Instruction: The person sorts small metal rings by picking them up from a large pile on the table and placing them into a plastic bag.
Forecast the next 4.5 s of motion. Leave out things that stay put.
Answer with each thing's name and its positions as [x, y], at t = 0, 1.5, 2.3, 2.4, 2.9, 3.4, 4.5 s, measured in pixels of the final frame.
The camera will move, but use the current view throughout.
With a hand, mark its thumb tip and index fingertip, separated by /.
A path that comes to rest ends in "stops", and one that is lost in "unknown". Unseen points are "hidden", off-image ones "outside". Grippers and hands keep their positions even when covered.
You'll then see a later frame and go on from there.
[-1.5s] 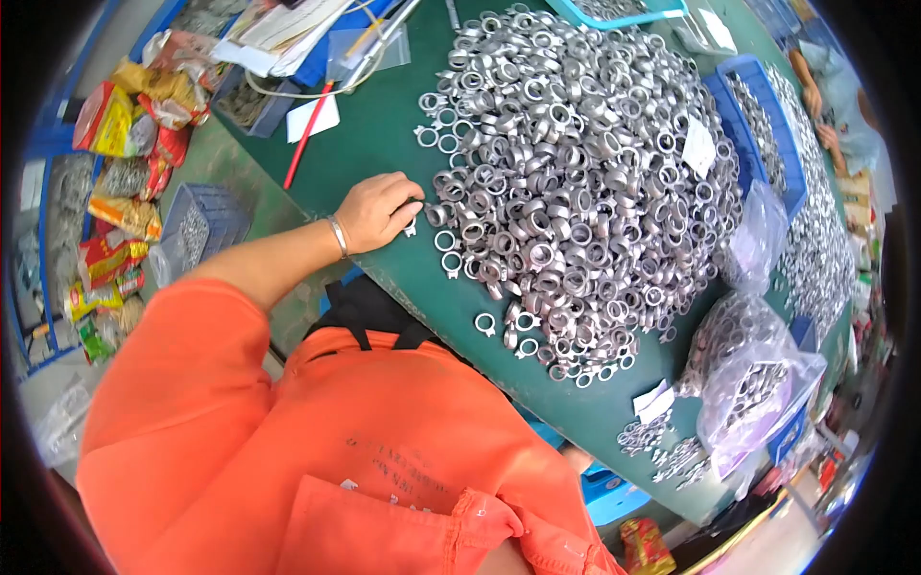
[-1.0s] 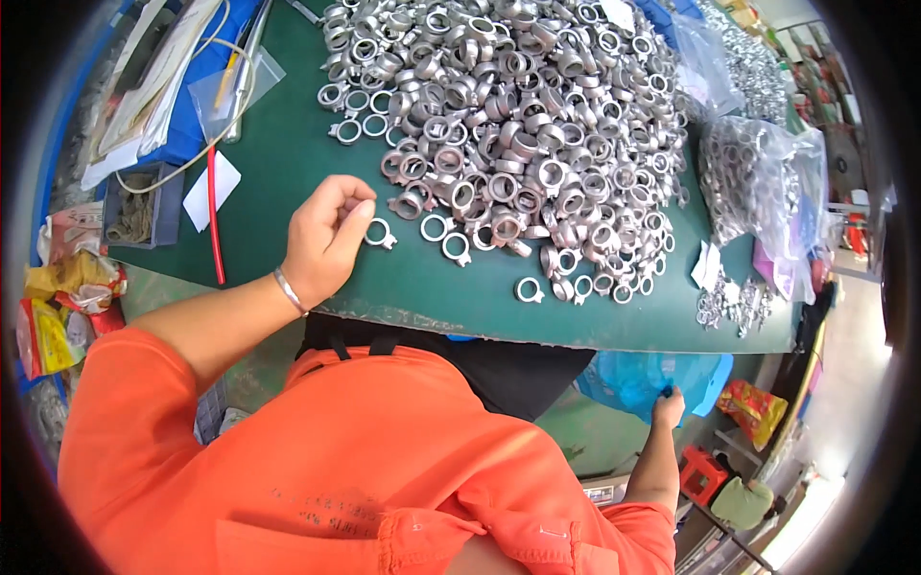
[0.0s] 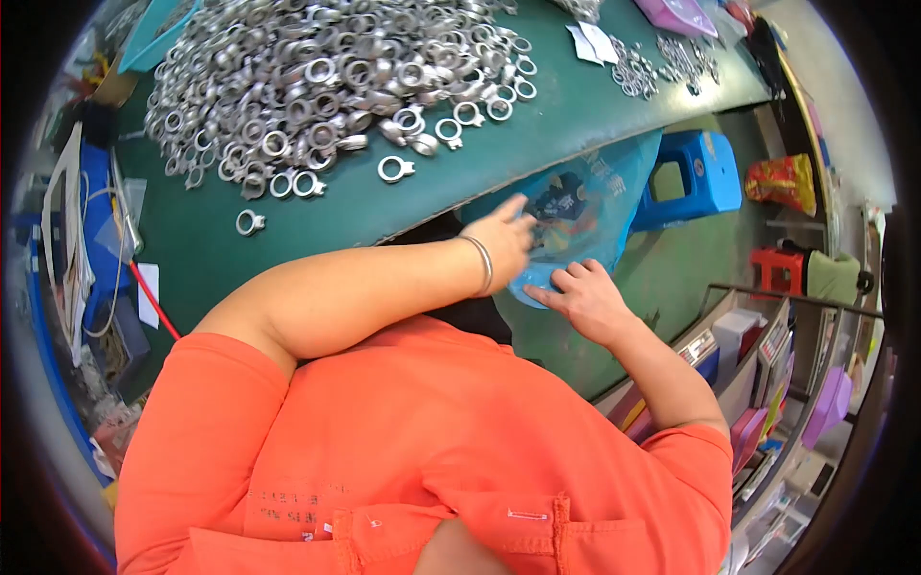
blue plastic bag: [583, 216] [545, 229] [575, 216] stops
metal ring: [449, 132] [461, 139] [448, 203] [457, 208] [485, 203] [471, 189] [394, 206]
metal ring: [423, 144] [423, 144] [423, 144] [423, 144] [423, 144] [423, 144] [415, 165]
left hand: [507, 265]/[515, 253] [475, 291]/[477, 271] [447, 220]/[443, 206] [448, 225]/[446, 214] [475, 208]/[479, 199] [441, 176]/[445, 163] [409, 184]/[408, 176]
right hand: [564, 300]/[536, 289] [462, 159]/[465, 143] [472, 201]/[469, 165] [474, 197]/[464, 161] [483, 208]/[479, 171] [474, 188]/[475, 156] [424, 184]/[424, 172]

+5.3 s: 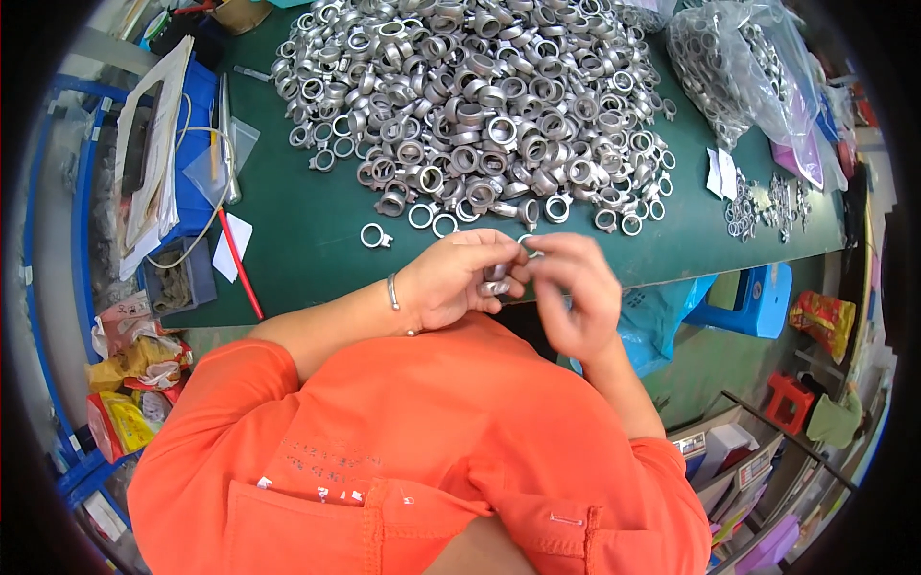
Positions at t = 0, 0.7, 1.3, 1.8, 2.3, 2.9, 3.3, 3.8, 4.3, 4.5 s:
metal ring: [495, 280] [491, 256] [486, 252] [500, 263] [492, 258] [483, 252] [478, 277] [473, 252] [472, 257] [457, 238]
metal ring: [528, 213] [538, 252] [540, 253] [520, 250] hidden hidden hidden hidden hidden hidden
metal ring: [557, 208] [557, 208] [557, 208] [557, 208] [544, 238] [532, 253] hidden hidden hidden hidden
metal ring: hidden [530, 213] [530, 213] [530, 213] [530, 213] [530, 213] [529, 211] [521, 236] [521, 250] [503, 239]
left hand: [510, 235]/[522, 251] [523, 269]/[525, 260] [517, 263]/[515, 249] [516, 255]/[526, 245] [527, 254]/[528, 248] [512, 262]/[515, 244] [505, 252]/[503, 261] [508, 264]/[513, 250] [506, 268]/[510, 258] [490, 248]/[497, 241]
right hand: [549, 266]/[541, 258] [545, 260]/[544, 251] [544, 270]/[547, 234] [560, 257]/[556, 240] [544, 261]/[550, 252] [540, 264]/[540, 239] [541, 228]/[544, 216] [522, 265]/[536, 246] [519, 269]/[551, 252] [542, 254]/[549, 247]

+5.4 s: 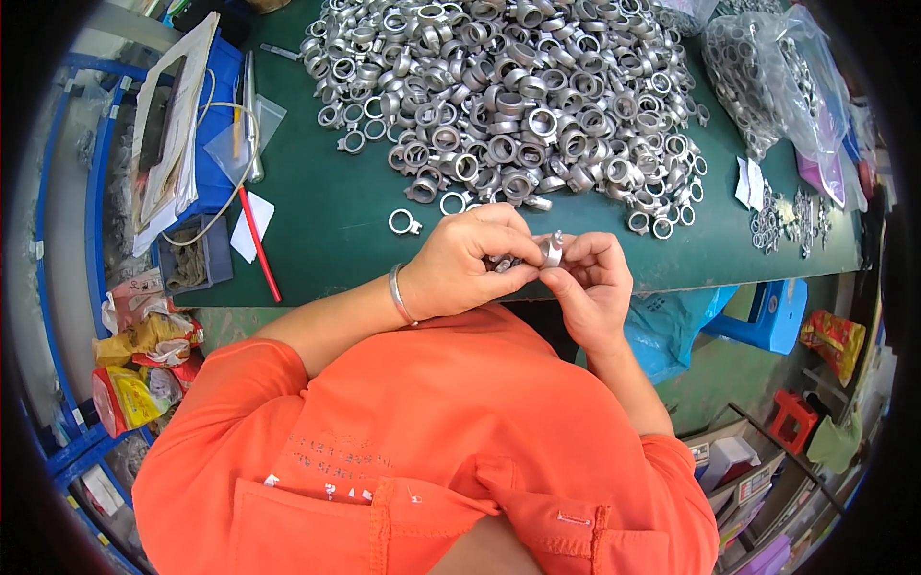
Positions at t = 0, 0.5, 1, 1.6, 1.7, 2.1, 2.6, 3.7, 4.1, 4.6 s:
metal ring: [501, 260] [490, 253] [492, 263] [494, 245] [492, 231] [662, 308] hidden hidden hidden hidden
metal ring: [551, 252] [549, 260] [499, 256] hidden hidden hidden hidden hidden hidden hidden
metal ring: [538, 203] [538, 203] [542, 203] [565, 245] [565, 243] hidden hidden hidden hidden hidden
metal ring: hidden hidden hidden hidden hidden hidden [616, 208] [588, 253] [588, 262] [545, 255]
left hand: [528, 272]/[540, 260] [525, 264]/[531, 253] [501, 248]/[510, 245] [509, 234]/[513, 230] [518, 231]/[521, 219] [643, 342]/[674, 314] [575, 332]/[569, 325] [585, 267]/[589, 259] [580, 278]/[584, 270] [563, 227]/[568, 245]
right hand: [542, 273]/[565, 250] [532, 272]/[554, 243] [554, 215]/[561, 205] [567, 241]/[561, 226] [573, 238]/[571, 221] [690, 287]/[678, 275] [641, 284]/[634, 282] [591, 270]/[600, 262] [627, 250]/[594, 238] [603, 250]/[608, 239]

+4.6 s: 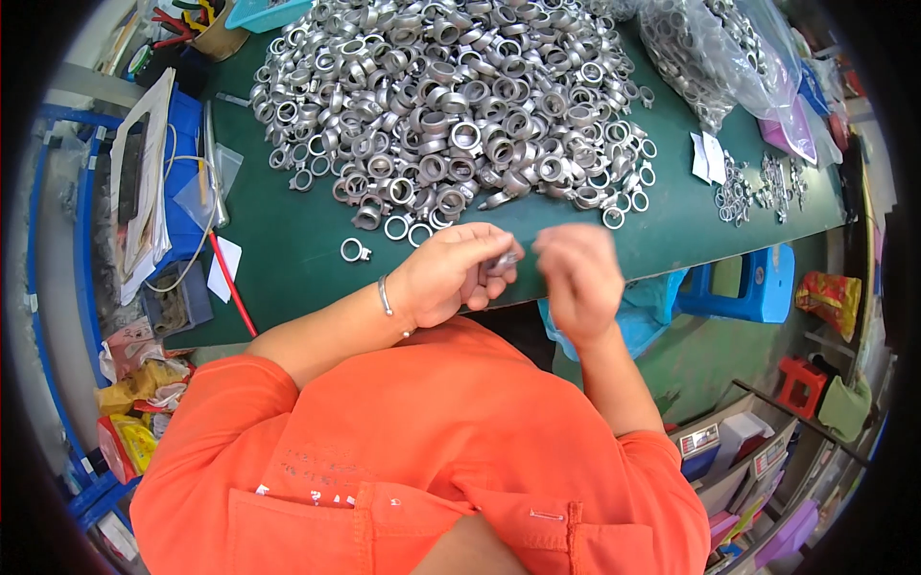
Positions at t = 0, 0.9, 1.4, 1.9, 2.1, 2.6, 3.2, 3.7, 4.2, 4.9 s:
metal ring: [501, 263] [477, 259] [467, 244] [460, 252] [459, 251] [463, 261] [464, 237] [461, 246] [474, 262] [472, 267]
metal ring: hidden hidden hidden [504, 232] [505, 234] [466, 253] hidden hidden hidden hidden
metal ring: hidden hidden hidden hidden hidden hidden [516, 215] [507, 233] hidden hidden
metal ring: hidden hidden hidden hidden hidden hidden hidden hidden [519, 192] [510, 250]
left hand: [505, 233]/[514, 250] [506, 262]/[511, 241] [486, 238]/[487, 245] [492, 260]/[489, 246] [489, 260]/[486, 244] [466, 220]/[493, 230] [492, 243]/[493, 233] [487, 243]/[493, 233] [477, 232]/[482, 243] [495, 275]/[496, 264]
right hand: [549, 250]/[550, 238] [524, 260]/[527, 238] [550, 190]/[556, 183] [511, 247]/[509, 215] [501, 255]/[508, 216] [487, 261]/[483, 238] [519, 232]/[524, 226] [506, 251]/[519, 243] [523, 208]/[533, 194] [526, 236]/[506, 228]

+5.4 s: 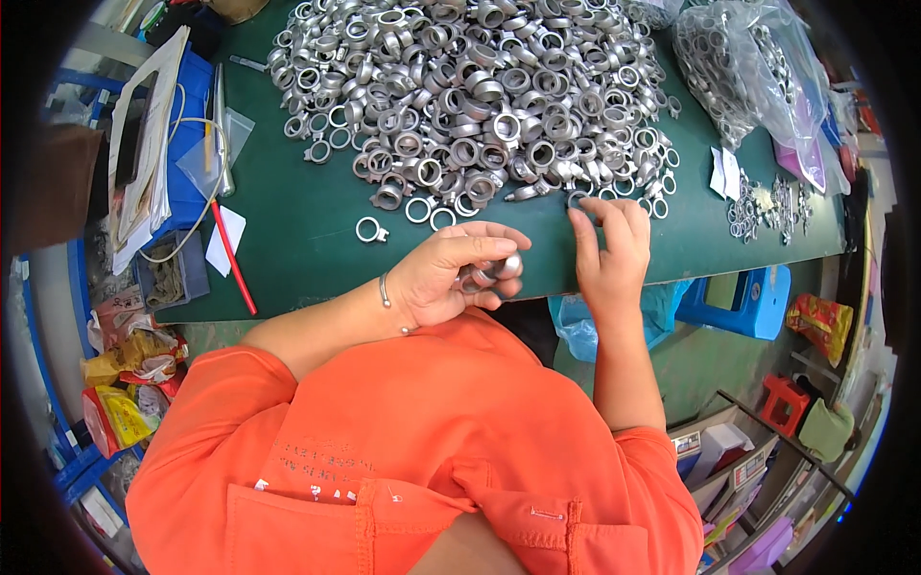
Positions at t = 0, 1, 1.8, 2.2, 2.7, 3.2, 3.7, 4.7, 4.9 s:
metal ring: [486, 272] [473, 249] [470, 240] [478, 254] [478, 248] [576, 284] [620, 301] hidden hidden
metal ring: [578, 203] [534, 236] [530, 231] hidden hidden hidden hidden hidden hidden
left hand: [502, 236]/[516, 247] [508, 258]/[521, 248] [512, 250]/[515, 238] [496, 208]/[518, 222] [489, 215]/[503, 214] [560, 254]/[558, 224] [492, 219]/[507, 215] [567, 268]/[571, 263] [557, 278]/[563, 271]
right hand: [576, 219]/[584, 213] [524, 260]/[559, 227] [523, 246]/[544, 222] [515, 239]/[524, 208] [574, 147]/[576, 129] [594, 183]/[564, 159] [641, 288]/[630, 285] [571, 275]/[591, 267] [570, 272]/[584, 257]

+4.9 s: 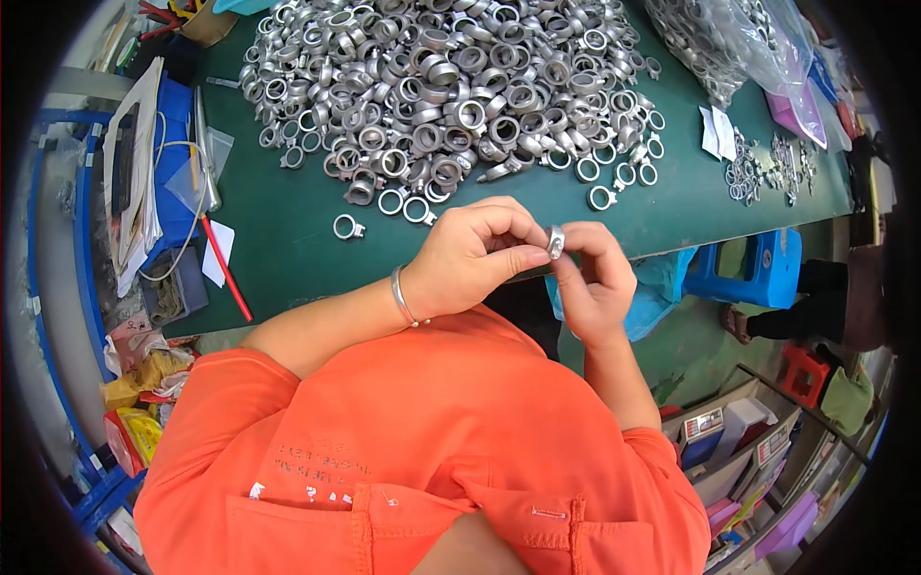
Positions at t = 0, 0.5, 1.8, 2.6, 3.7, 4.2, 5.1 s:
metal ring: [555, 241] [549, 245] [505, 236] [498, 238] [499, 221] [495, 235] [470, 218]
metal ring: [600, 198] [600, 198] [553, 233] [550, 236] hidden hidden hidden
metal ring: hidden hidden hidden hidden [574, 181] [539, 228] hidden
left hand: [537, 256]/[544, 248] [538, 257]/[541, 251] [536, 245]/[539, 244] [529, 249]/[535, 234] [521, 220]/[530, 225] [525, 248]/[524, 237] [505, 212]/[508, 209]
right hand: [553, 249]/[565, 232] [565, 233]/[539, 230] [545, 257]/[559, 243] [546, 251]/[558, 240] [580, 200]/[583, 194] [538, 250]/[549, 227] [531, 196]/[545, 190]

